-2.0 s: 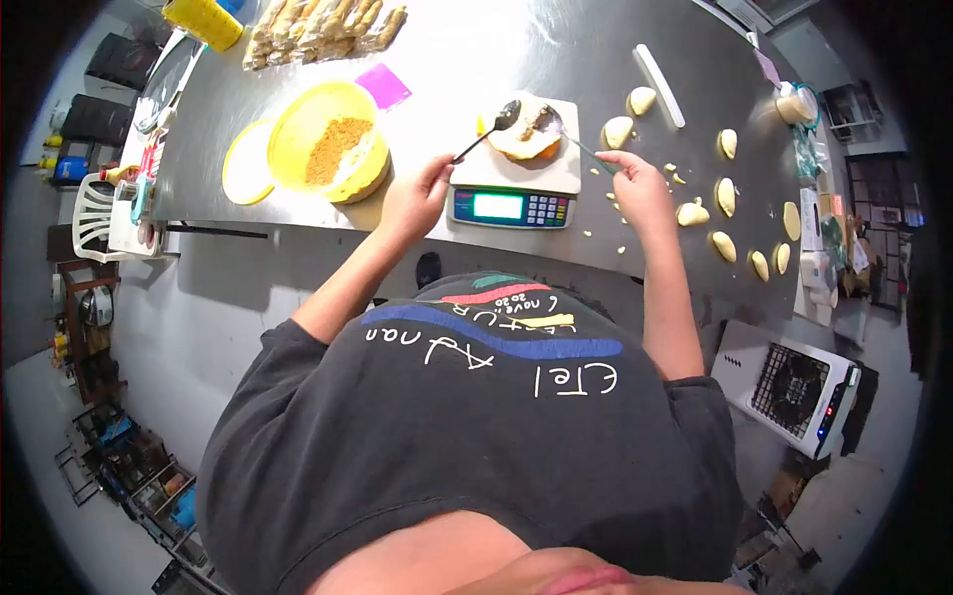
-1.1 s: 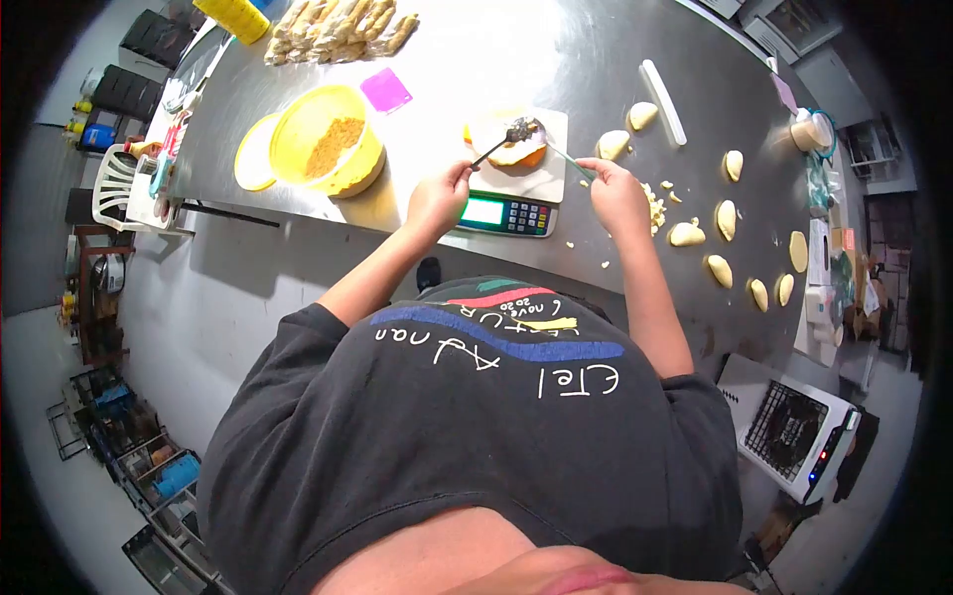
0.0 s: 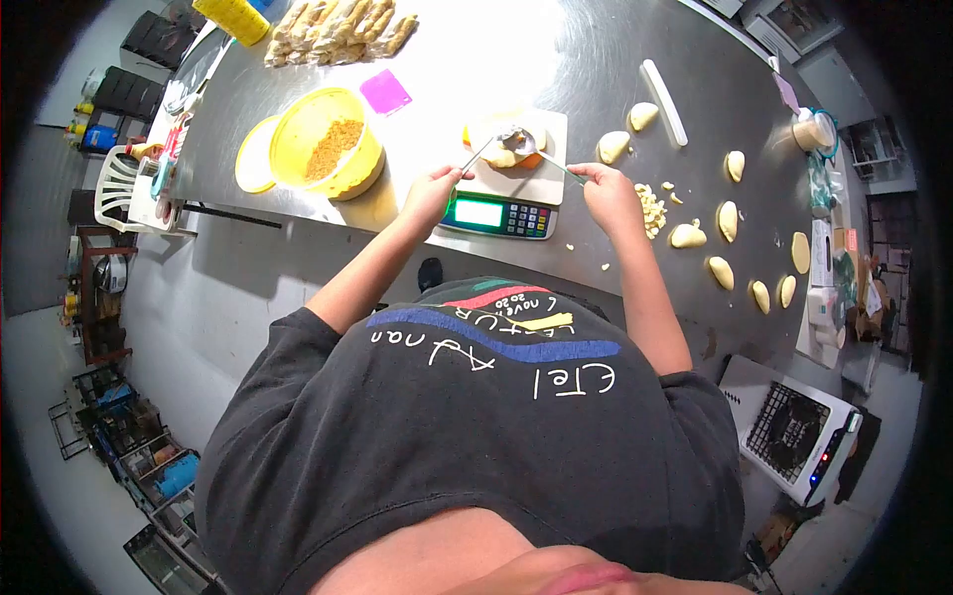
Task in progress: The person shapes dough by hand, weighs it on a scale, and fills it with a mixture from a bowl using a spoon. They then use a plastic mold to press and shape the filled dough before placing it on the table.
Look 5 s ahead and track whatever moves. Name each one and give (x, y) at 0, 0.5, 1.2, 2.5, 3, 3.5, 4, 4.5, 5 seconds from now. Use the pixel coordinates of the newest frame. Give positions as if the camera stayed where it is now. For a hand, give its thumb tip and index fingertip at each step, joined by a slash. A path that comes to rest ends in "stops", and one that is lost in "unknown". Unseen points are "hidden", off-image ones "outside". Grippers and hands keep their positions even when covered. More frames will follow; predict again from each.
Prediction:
orange plastic dumpling mold: (508, 150) (508, 150) (508, 150) (508, 150) (508, 150) (508, 150) (510, 147) (472, 151) (495, 149)
round dough wrapper with filling: (502, 141) (502, 141) (502, 141) (502, 141) (502, 141) (502, 141) (505, 136) (461, 143) (480, 139)
green-handled spoon: (546, 158) (567, 143) (559, 145) (347, 135) stops
all-metal spoon: (484, 149) (442, 150) (430, 147) (301, 66) (361, 74) (464, 94) (536, 118) (500, 117) (557, 110)
left hand: (459, 171)/(472, 179) (428, 170)/(446, 174) (419, 175)/(435, 174) (285, 101)/(306, 98) (359, 85)/(373, 87) (468, 127)/(483, 121) (438, 131)/(437, 123) (411, 117)/(430, 130) (457, 91)/(505, 114)
right hand: (594, 187)/(575, 169) (618, 187)/(598, 169) (601, 188)/(583, 166) (180, 255)/(182, 238) (383, 82)/(402, 34) (532, 139)/(538, 123) (529, 167)/(548, 138) (484, 171)/(507, 144) (516, 187)/(566, 156)

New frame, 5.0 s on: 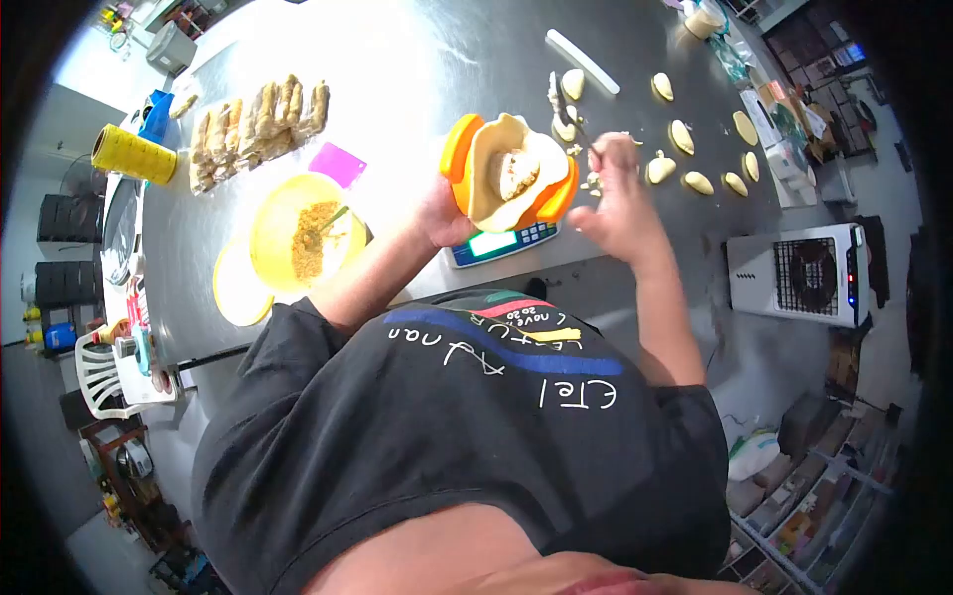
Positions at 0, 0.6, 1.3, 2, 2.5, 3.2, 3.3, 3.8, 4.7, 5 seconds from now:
orange plastic dumpling mold: (508, 176) (671, 191) (699, 186) (694, 184) (697, 187) (702, 191) (698, 189) (698, 188) (702, 189) (694, 196)
round dough wrapper with filling: (512, 173) (704, 196) (729, 188) (726, 184) (729, 186) (734, 192) (729, 189) (730, 190) (735, 191) (725, 198)
all-metal spoon: (572, 122) (732, 199) (756, 185) (747, 167) (767, 183) (748, 195) (748, 192) (744, 180) (743, 189) (739, 192)
left hand: (461, 135)/(521, 141) (662, 134)/(707, 161) (692, 131)/(729, 157) (692, 129)/(720, 149) (697, 131)/(724, 148) (702, 135)/(733, 160) (695, 132)/(728, 160) (691, 126)/(731, 152) (701, 130)/(734, 159) (688, 135)/(724, 160)
right hand: (567, 203)/(596, 160) (777, 195)/(778, 194) (784, 189)/(790, 190) (780, 176)/(783, 177) (799, 180)/(802, 181) (782, 192)/(784, 192) (781, 191)/(785, 191) (774, 186)/(780, 188) (772, 184)/(779, 191) (766, 184)/(773, 187)

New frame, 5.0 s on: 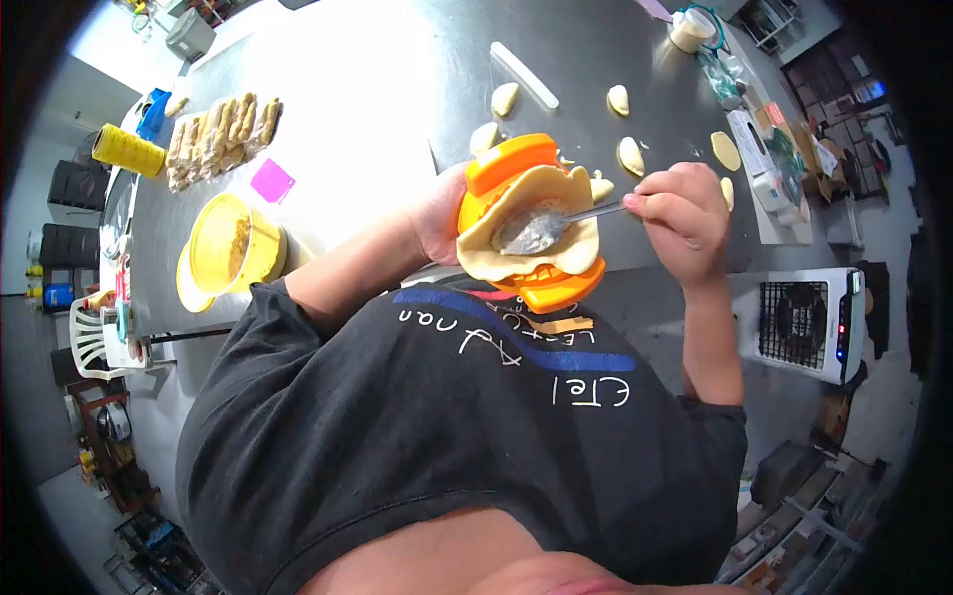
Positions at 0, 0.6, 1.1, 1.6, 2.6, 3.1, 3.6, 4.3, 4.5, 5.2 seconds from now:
orange plastic dumpling mold: (530, 223) (411, 237) (207, 272) (157, 296) (136, 311) (153, 291) (203, 248) (423, 193) (502, 206) (562, 199)
round dough wrapper with filling: (529, 225) (410, 241) (207, 275) (157, 297) (136, 310) (152, 291) (202, 251) (424, 196) (505, 210) (561, 201)
all-metal spoon: (581, 216) (485, 209) (231, 234) (157, 276) hidden hidden hidden hidden hidden hidden
left hand: (501, 145)/(560, 172) (369, 173)/(423, 178) (180, 232)/(198, 229) (136, 268)/(149, 259) (117, 311)/(124, 292) (128, 275)/(148, 251) (172, 233)/(191, 197) (365, 294)/(389, 180) (458, 306)/(494, 224) (498, 299)/(549, 220)
right hand: (639, 201)/(644, 205) (560, 182)/(549, 184) (255, 185)/(241, 196) (161, 246)/(153, 255) (227, 237)/(233, 235) (181, 290)/(146, 239) (221, 283)/(196, 216) (431, 262)/(462, 141) (501, 276)/(550, 160) (537, 266)/(613, 164)

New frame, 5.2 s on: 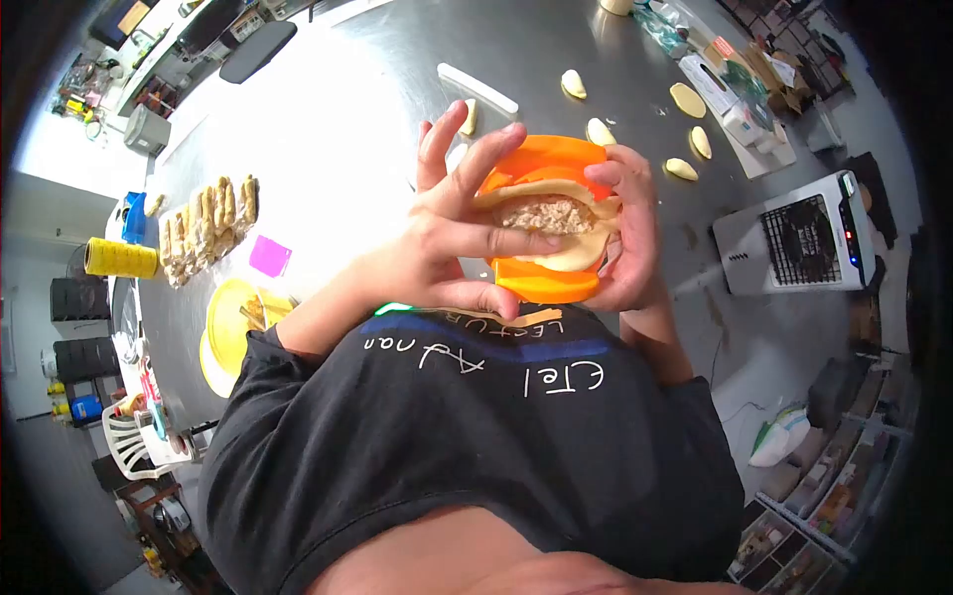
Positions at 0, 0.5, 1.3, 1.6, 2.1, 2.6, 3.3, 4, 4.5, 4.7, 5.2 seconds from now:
orange plastic dumpling mold: (548, 217) (568, 201) (627, 220) (614, 211) (572, 219) (569, 230) (573, 240) (576, 239) (528, 197) (506, 192) (436, 194)
round dough wrapper with filling: (548, 220) (578, 206) (626, 217) (618, 211) (579, 227) (579, 235) (570, 234) (579, 237) (528, 197) (503, 194) (436, 191)
left hand: (515, 326)/(542, 240) (577, 303)/(596, 221) (621, 296)/(626, 228) (609, 310)/(623, 233) (564, 218)/(583, 129) (583, 234)/(606, 133) (616, 208)/(602, 145) (551, 258)/(573, 207) (518, 227)/(511, 171) (499, 223)/(486, 174) (418, 223)/(422, 176)
right hand: (542, 284)/(586, 172) (548, 247)/(598, 158) (589, 267)/(658, 188) (585, 262)/(646, 171) (576, 287)/(628, 166) (560, 295)/(618, 167) (561, 286)/(621, 173) (568, 233)/(599, 207) (535, 205)/(554, 173) (519, 197)/(535, 188) (498, 191)/(477, 195)

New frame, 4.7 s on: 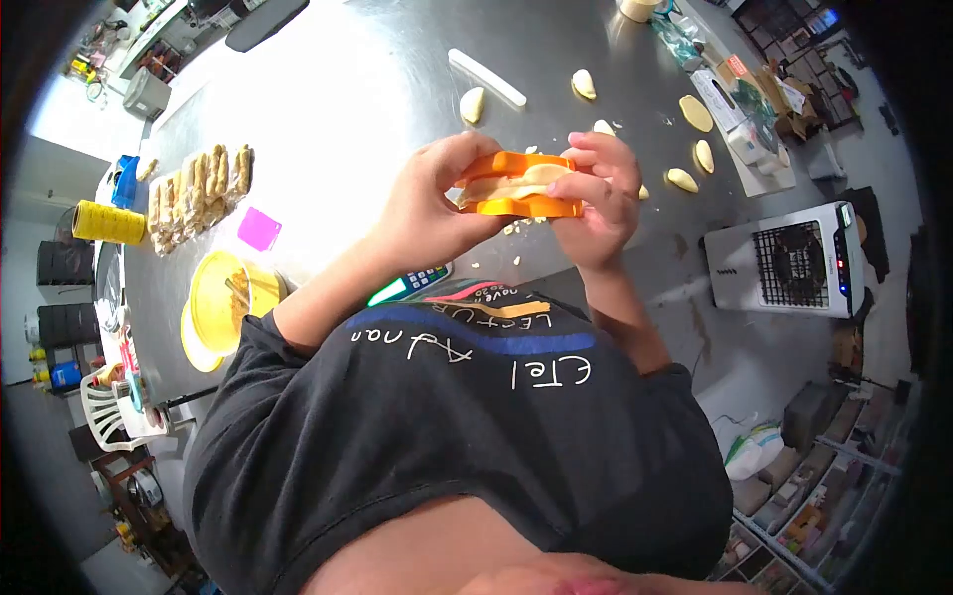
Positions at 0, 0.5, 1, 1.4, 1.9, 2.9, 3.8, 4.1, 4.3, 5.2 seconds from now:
orange plastic dumpling mold: (518, 184) (444, 179) (431, 175) (434, 180) (440, 189) (439, 182) (437, 185) (444, 198) (442, 202) (440, 193)
round dough wrapper with filling: (515, 186) (444, 176) (437, 175) (433, 182) (441, 193) (438, 185) (437, 190) (436, 202) (431, 205) (434, 183)
left hand: (507, 216)/(500, 164) (422, 207)/(431, 159) (422, 207)/(424, 168) (428, 200)/(425, 162) (442, 211)/(436, 173) (435, 203)/(426, 167) (432, 205)/(425, 171) (437, 218)/(438, 182) (434, 224)/(437, 188) (440, 206)/(442, 174)
right hand: (530, 191)/(550, 184) (509, 182)/(488, 185) (547, 160)/(540, 162) (482, 171)/(463, 158) (483, 183)/(478, 181) (486, 178)/(479, 172) (546, 171)/(527, 156) (476, 184)/(464, 179) (456, 201)/(455, 196) (452, 193)/(441, 191)

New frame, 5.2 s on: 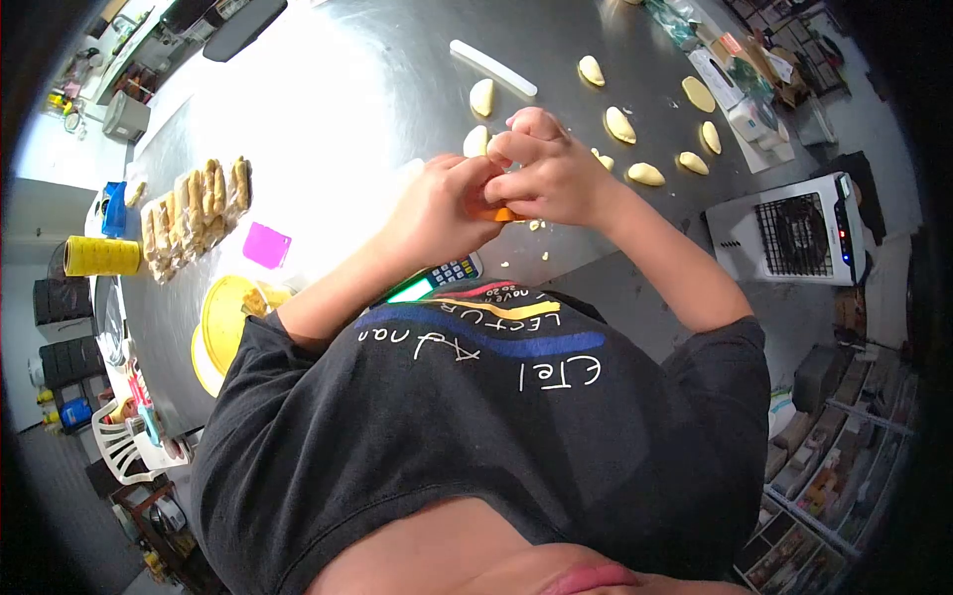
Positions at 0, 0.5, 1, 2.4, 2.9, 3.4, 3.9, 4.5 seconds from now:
orange plastic dumpling mold: (494, 202) (480, 178) (491, 192) (478, 191) (476, 184) (489, 188) (517, 183) (488, 151)
round dough wrapper with filling: (485, 190) (484, 178) (489, 192) (474, 192) (489, 188) (505, 183) (521, 179) (494, 145)
left hand: (495, 216)/(496, 182) (475, 201)/(469, 161) (494, 214)/(491, 161) (481, 213)/(470, 104) (484, 209)/(466, 100) (473, 200)/(500, 105) (469, 153)/(473, 111) (485, 171)/(472, 133)
right hand: (505, 201)/(495, 200) (571, 174)/(573, 172) (536, 203)/(529, 177) (508, 195)/(507, 190) (520, 195)/(525, 192) (570, 152)/(558, 137) (520, 187)/(523, 124) (285, 423)/(203, 421)

